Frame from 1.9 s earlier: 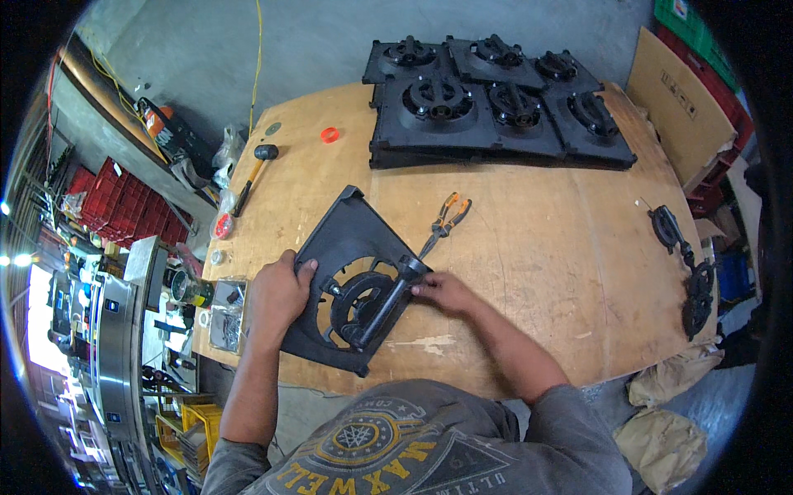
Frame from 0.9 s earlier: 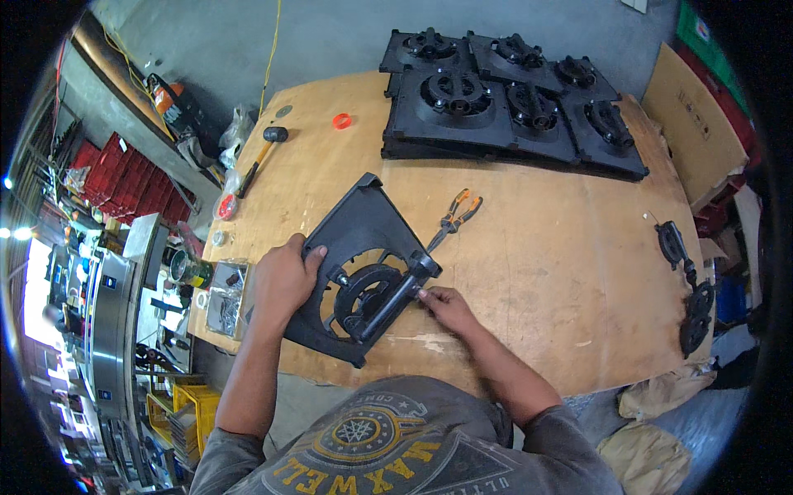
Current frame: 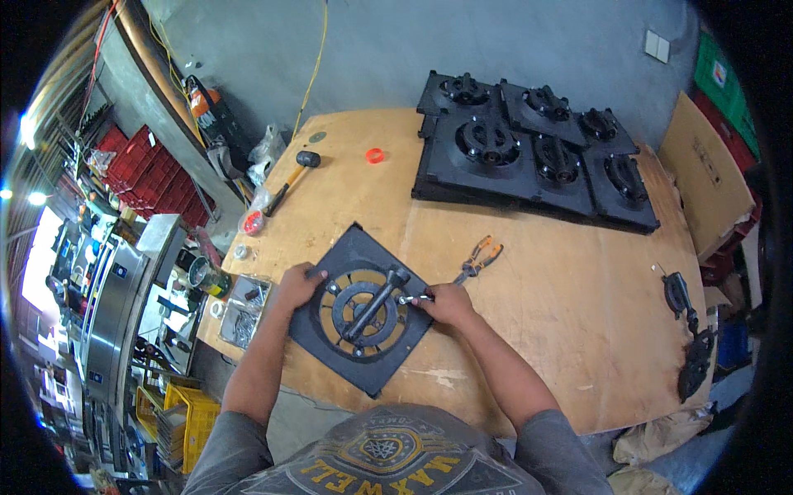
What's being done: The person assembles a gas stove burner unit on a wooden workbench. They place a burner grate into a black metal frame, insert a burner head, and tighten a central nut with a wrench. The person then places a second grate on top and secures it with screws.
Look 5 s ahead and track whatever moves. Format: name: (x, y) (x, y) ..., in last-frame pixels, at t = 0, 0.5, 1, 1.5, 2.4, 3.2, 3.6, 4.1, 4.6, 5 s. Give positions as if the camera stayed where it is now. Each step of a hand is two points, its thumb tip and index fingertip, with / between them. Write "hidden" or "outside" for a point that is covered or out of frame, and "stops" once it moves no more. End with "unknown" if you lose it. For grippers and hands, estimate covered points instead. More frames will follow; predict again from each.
black square stove frame with burner fitted: (363, 309) (368, 324) (365, 323) (364, 324) (362, 323) (363, 325) (359, 326) stops
left hand: (325, 273)/(315, 272) (330, 297)/(322, 294) (377, 307)/(368, 289) (387, 296)/(377, 290) (389, 296)/(380, 289) (390, 297)/(382, 292) (389, 297)/(381, 292) (389, 297)/(383, 290) (386, 300)/(380, 294) (381, 297)/(376, 290)
right hand: (415, 303)/(428, 300) (405, 302)/(420, 300) (414, 313)/(418, 318) (414, 293)/(427, 288) (425, 312)/(429, 325) (424, 293)/(438, 287) (428, 304)/(445, 305) (420, 306)/(426, 318) (415, 314)/(422, 321) (414, 313)/(417, 319)

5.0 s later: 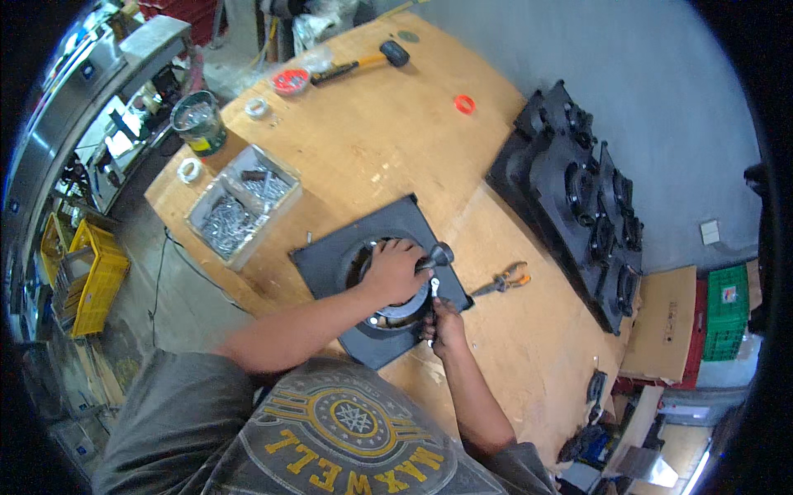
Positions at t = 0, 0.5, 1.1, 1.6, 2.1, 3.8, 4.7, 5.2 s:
small silver wrench: (435, 293) (397, 325) (386, 319) (385, 326) (380, 328) (388, 324) (388, 319) (384, 332)
left hand: (426, 271)/(418, 257) (371, 335)/(365, 319) (379, 323)/(374, 318) (377, 320)/(376, 319) (377, 322)/(374, 322) (380, 329)/(375, 327) (381, 332)/(377, 322) (378, 332)/(375, 319)
right hand: (436, 296)/(434, 302) (401, 332)/(405, 328) (392, 319)/(398, 320) (388, 327)/(396, 342) (381, 335)/(373, 345) (395, 325)/(410, 334) (399, 320)/(410, 332) (391, 335)/(387, 347)

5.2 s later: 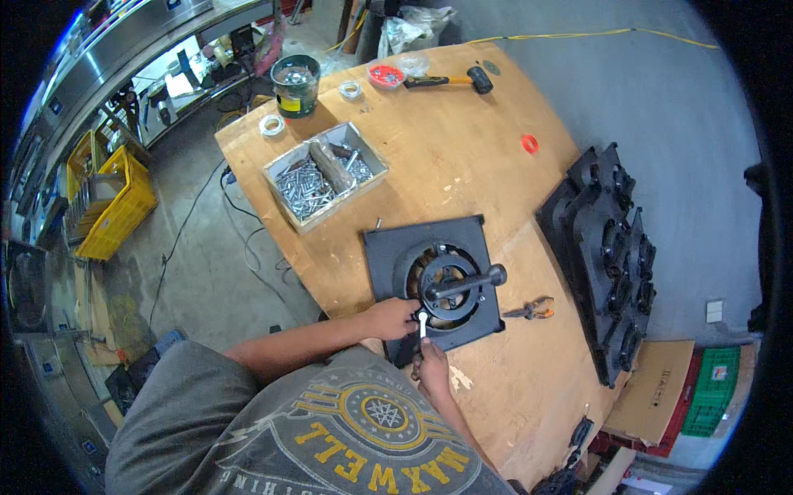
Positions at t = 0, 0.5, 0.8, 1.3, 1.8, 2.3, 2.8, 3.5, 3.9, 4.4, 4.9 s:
black square stove frame with burner fitted: (434, 285) (434, 281) (434, 280) (432, 280) (425, 274) (419, 270) (418, 263) (426, 272) (428, 276) (445, 303) (595, 252)
small silver wrench: (423, 327) (432, 317) (432, 318) (434, 324) (411, 302) (403, 293) (397, 291) (460, 373) stops
left hand: (417, 326)/(415, 313) (423, 328)/(417, 316) (424, 324)/(416, 317) (457, 302)/(460, 280) (483, 277)/(495, 243) (479, 273)/(492, 240) (478, 265)/(489, 235) (483, 278)/(491, 243) (357, 255)/(357, 238) (319, 271)/(317, 258) (422, 262)/(418, 241)
right hand: (427, 332)/(419, 343) (440, 323)/(446, 337) (441, 322)/(452, 334) (439, 330)/(450, 329) (425, 315)/(442, 316) (424, 313)/(439, 314) (411, 329)/(416, 329) (470, 345)/(488, 337) (477, 288)/(474, 265) (482, 312)/(479, 299) (633, 272)/(637, 264)

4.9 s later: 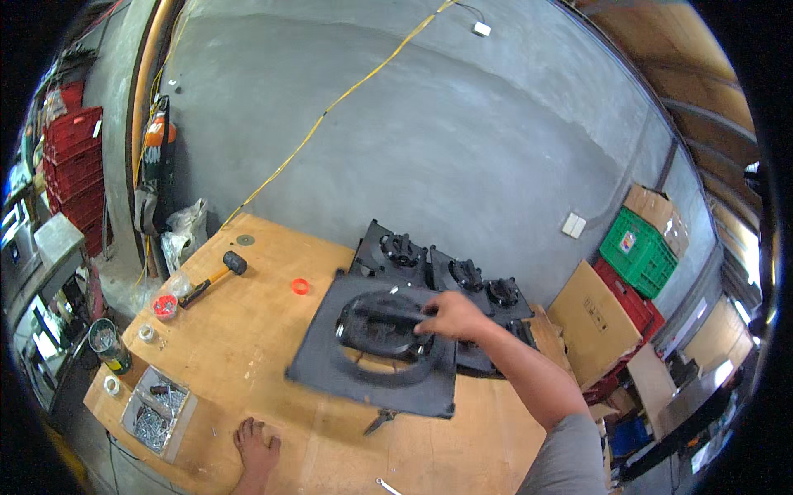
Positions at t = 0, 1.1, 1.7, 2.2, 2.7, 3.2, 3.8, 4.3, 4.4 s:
black square stove frame with burner fitted: (378, 343) (391, 256) stops
right hand: (416, 330)/(423, 316) (420, 241)/(424, 244) (327, 455)/(328, 443) (245, 482)/(241, 464) (215, 469)/(210, 450) outside unknown

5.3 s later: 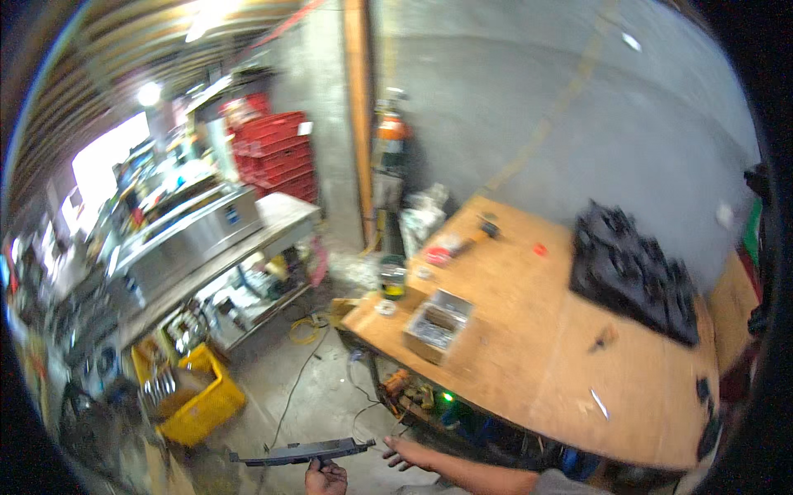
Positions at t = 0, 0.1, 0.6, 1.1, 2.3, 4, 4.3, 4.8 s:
black square stove frame with round opening: (304, 453) (324, 437) (527, 361) (544, 374) (549, 365) stops
left hand: (314, 457)/(323, 460) (331, 447)/(344, 448) (499, 402)/(506, 407) (518, 405)/(523, 408) (488, 372)/(488, 365) (493, 379)/(494, 368) (487, 385)/(483, 377) (455, 367)/(447, 362)
right hand: (388, 439)/(385, 448) (406, 424)/(388, 442) (562, 394)/(573, 372) (560, 419)/(580, 407) (582, 389)/(594, 380) (557, 417)/(570, 413) (544, 405)/(553, 402) (669, 428)/(670, 428)

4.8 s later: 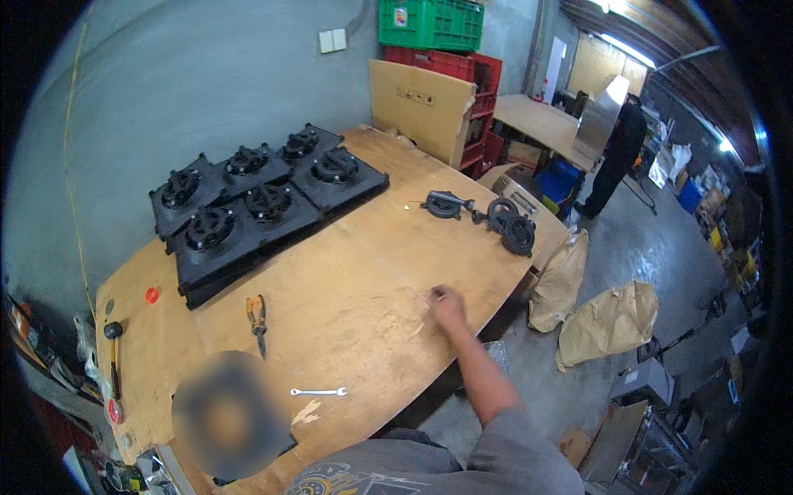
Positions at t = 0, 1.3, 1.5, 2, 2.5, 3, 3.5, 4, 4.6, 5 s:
black square stove frame with round opening: (230, 418) (230, 418) (230, 418) (222, 426) (188, 441) (188, 441) (188, 441) (219, 430) (225, 421) (218, 426)
black round burner head with tube: (512, 228) hidden hidden (373, 384) (210, 429) (206, 434) (215, 462) (226, 419) (217, 417) (223, 410)
left hand: (214, 485)/(209, 484) outside outside (281, 450)/(267, 434) (230, 449)/(217, 435) (239, 457)/(217, 432) (220, 459)/(223, 436) (206, 431)/(195, 423) (206, 430)/(205, 427) (205, 441)/(201, 437)
right hand: (433, 297)/(436, 292) (500, 266)/(510, 258) (496, 278)/(502, 273) (392, 348)/(389, 337) (228, 385)/(231, 381) (228, 406)/(221, 386) (253, 451)/(231, 422) (232, 406)/(242, 391) (223, 406)/(227, 384) (229, 395)/(228, 378)

